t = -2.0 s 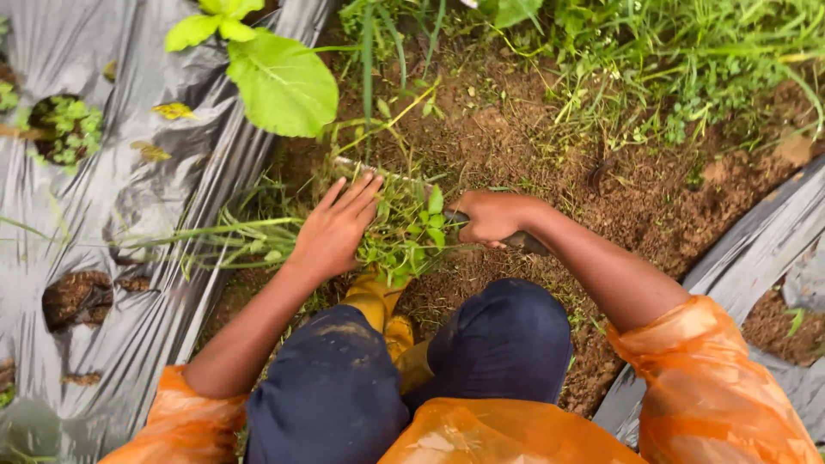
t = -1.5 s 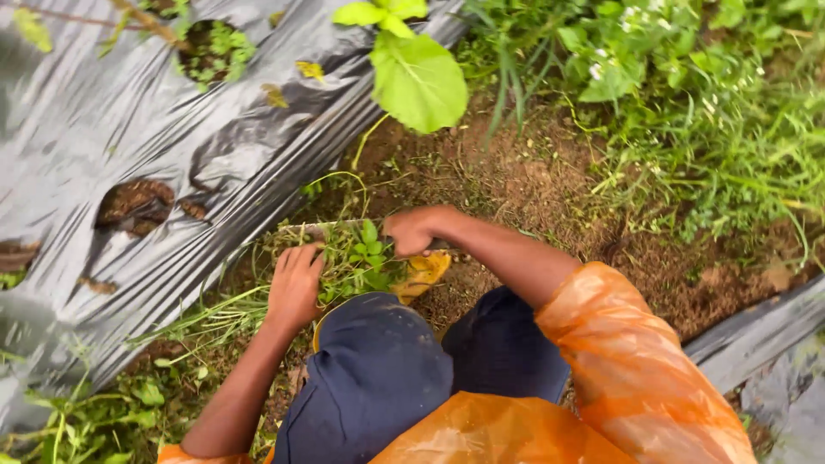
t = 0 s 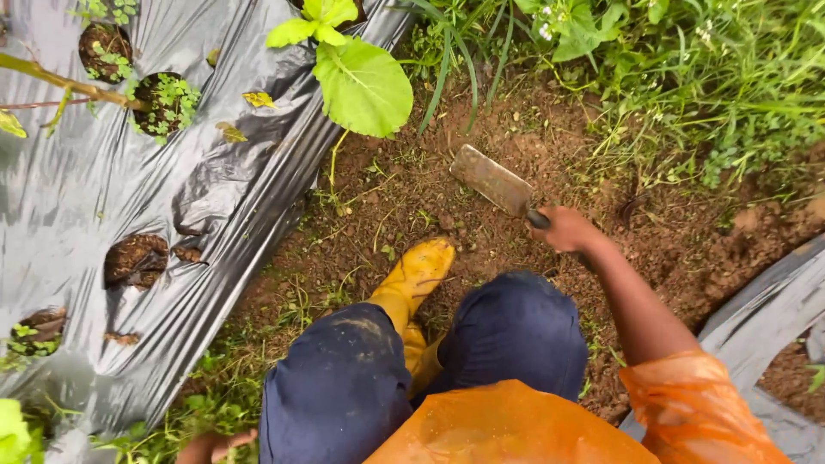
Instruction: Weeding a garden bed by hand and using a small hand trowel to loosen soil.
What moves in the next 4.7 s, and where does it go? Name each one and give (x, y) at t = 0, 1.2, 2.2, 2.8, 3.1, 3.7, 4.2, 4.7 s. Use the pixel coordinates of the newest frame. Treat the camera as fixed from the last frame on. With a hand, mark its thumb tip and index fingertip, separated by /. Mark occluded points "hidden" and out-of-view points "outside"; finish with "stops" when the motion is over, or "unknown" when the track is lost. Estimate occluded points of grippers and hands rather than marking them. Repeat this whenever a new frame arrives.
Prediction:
flat-bladed hand trowel with dark handle: (503, 187) (524, 186) stops
bunch of pulled leafy weeds: (217, 410) (150, 432) (150, 432) (150, 432) hidden hidden hidden hidden
thin yellow-green weed stem: (335, 157) (328, 175) (328, 173) (326, 174) (327, 173) (326, 173) (330, 172) (337, 170)
left hand: (262, 425)/(213, 437) (344, 210)/(350, 213) (343, 206)/(350, 209) (340, 206)/(348, 209) (342, 205)/(349, 208) (340, 206)/(348, 208) (344, 203)/(351, 207) (347, 201)/(355, 204)
right hand: (534, 234)/(537, 231) (521, 237)/(526, 244) (521, 237)/(526, 241) (520, 236)/(525, 240) (522, 235)/(526, 240) (521, 236)/(525, 241) stops

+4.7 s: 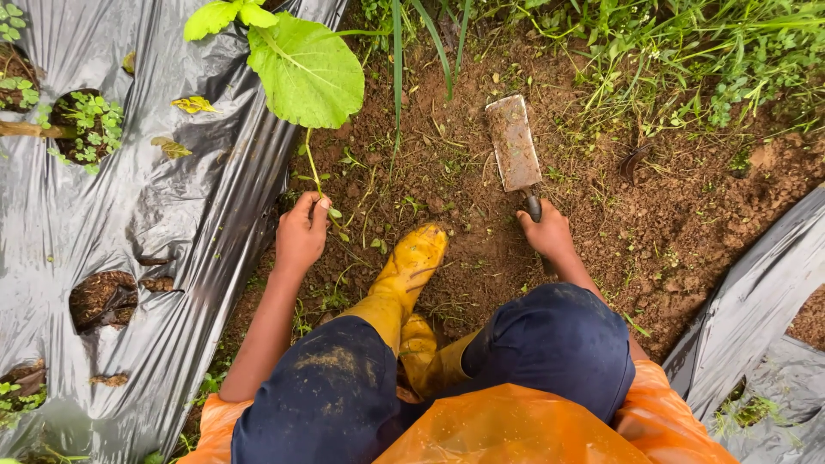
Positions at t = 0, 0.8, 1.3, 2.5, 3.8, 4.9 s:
flat-bladed hand trowel with dark handle: (516, 151) (516, 153) (517, 152) (468, 196) (503, 170) (480, 159)
thin yellow-green weed stem: (313, 166) (323, 168) (322, 166) (412, 60) hidden hidden
left hand: (319, 204)/(329, 205) (329, 206)/(337, 208) (329, 205)/(338, 206) (418, 89)/(422, 92) (279, 410)/(277, 387) (484, 213)/(485, 167)
right hand: (517, 216)/(528, 212) (522, 217)/(530, 213) (523, 219)/(528, 215) (508, 225)/(519, 235) (537, 209)/(553, 203) (521, 218)/(529, 208)

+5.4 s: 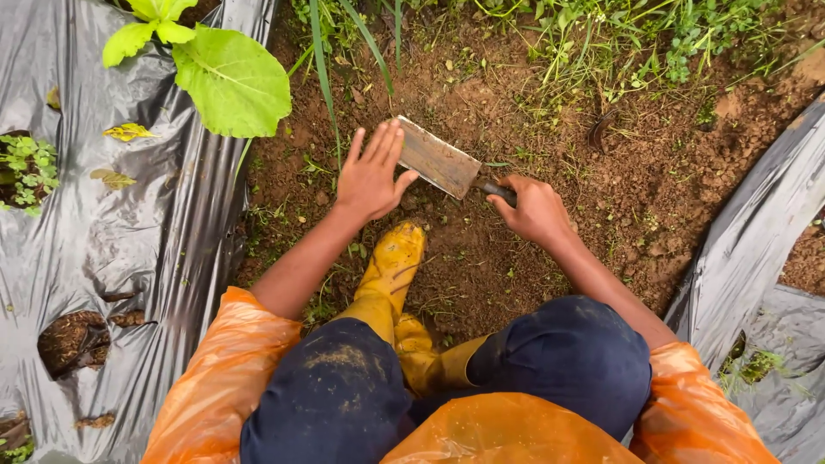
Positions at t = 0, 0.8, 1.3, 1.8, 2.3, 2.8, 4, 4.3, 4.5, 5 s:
flat-bladed hand trowel with dark handle: (445, 162) (461, 145) (466, 142) (467, 143) (464, 150) (463, 148) (462, 151) (449, 154) (412, 134) (358, 27)
left hand: (418, 170)/(401, 133) (292, 167)/(295, 156) (297, 168)/(303, 162) (265, 167)/(266, 154) (250, 159)/(254, 143) (241, 154)/(241, 136) (243, 150)/(240, 140) (245, 152)/(247, 130) (248, 149)/(247, 118) (249, 145)/(242, 109)
right hand: (494, 209)/(501, 197) (507, 191)/(513, 188) (511, 191)/(517, 189) (513, 193)/(518, 189) (511, 198)/(516, 194) (509, 198)/(514, 194) (508, 200)/(514, 197) (493, 198)/(504, 191) (466, 172)/(479, 170) (399, 92)/(398, 115)

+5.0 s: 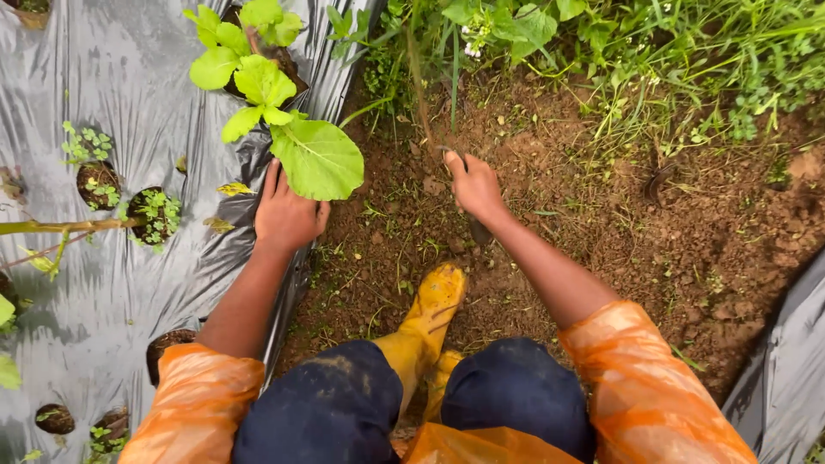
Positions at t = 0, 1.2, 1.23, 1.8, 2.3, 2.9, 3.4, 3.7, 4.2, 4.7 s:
flat-bladed hand trowel with dark handle: (421, 101) (418, 40) (417, 40) (396, 47) (400, 56) (402, 69) (400, 58) (400, 93) (407, 70) (411, 52)
left hand: (322, 197)/(319, 168) (334, 199)/(322, 161) (334, 199)/(322, 161) (337, 204)/(320, 163) (339, 201)/(322, 164) (335, 201)/(320, 165) stops
right hand: (455, 155)/(453, 173) (433, 96)/(408, 117) (433, 97)/(408, 117) (405, 104)/(383, 128) (407, 114)/(386, 140) (405, 131)/(395, 148) (407, 116)/(399, 142) (408, 155)/(399, 181) (414, 127)/(407, 153) (416, 119)/(408, 144)

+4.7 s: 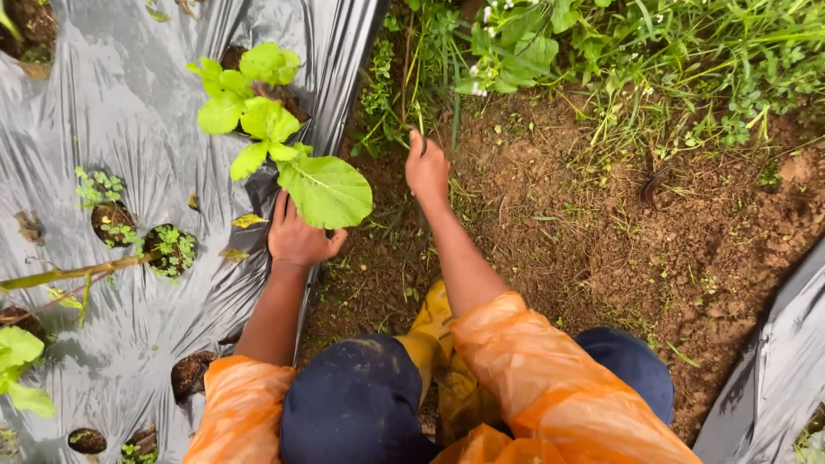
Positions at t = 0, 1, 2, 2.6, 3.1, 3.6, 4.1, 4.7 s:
flat-bladed hand trowel with dark handle: (407, 75) (413, 100) (419, 97) (387, 98) (377, 105) (389, 127) (413, 128) (426, 122)
small clump of weeds and grass: (379, 88) (379, 88) (379, 88) (379, 88) (399, 109) (412, 124) (431, 135) (451, 146)
right hand: (416, 140)/(409, 163) (422, 159)/(416, 180) (420, 166)/(408, 187) (390, 166)/(375, 184) (377, 166)/(370, 186) (390, 185)/(380, 200) (417, 189)/(411, 206) (429, 176)/(424, 186)

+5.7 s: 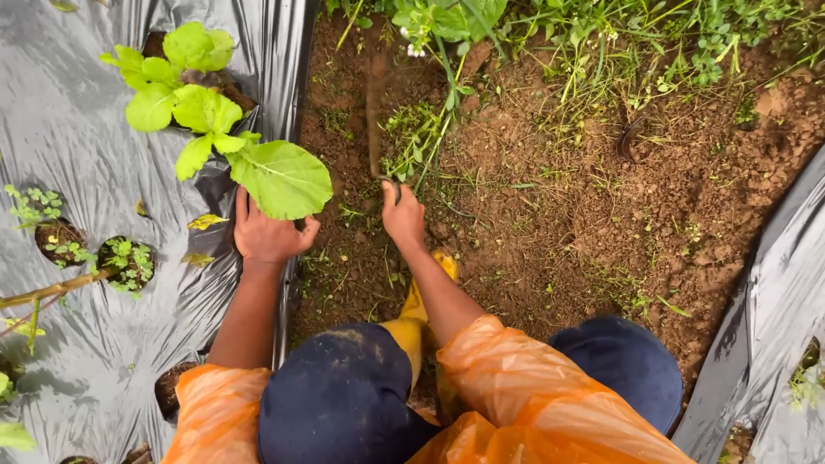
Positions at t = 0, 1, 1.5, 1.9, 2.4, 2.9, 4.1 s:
flat-bladed hand trowel with dark handle: (375, 122) (456, 125) (436, 140) (446, 141) (497, 122) (715, 149) (655, 124)
small clump of weeds and grass: (415, 137) (478, 131) (475, 139) (476, 129) (483, 116) stops
left hand: (304, 217)/(288, 182) (305, 217)/(285, 179) (304, 217)/(285, 178) (305, 217)/(284, 177) (312, 213)/(288, 176) stops
right hand: (391, 185)/(389, 203) (452, 182)/(448, 200) (449, 197)/(452, 210) (470, 193)/(478, 207) (552, 159)/(563, 158) (654, 209)/(663, 205) (602, 189)/(609, 180)

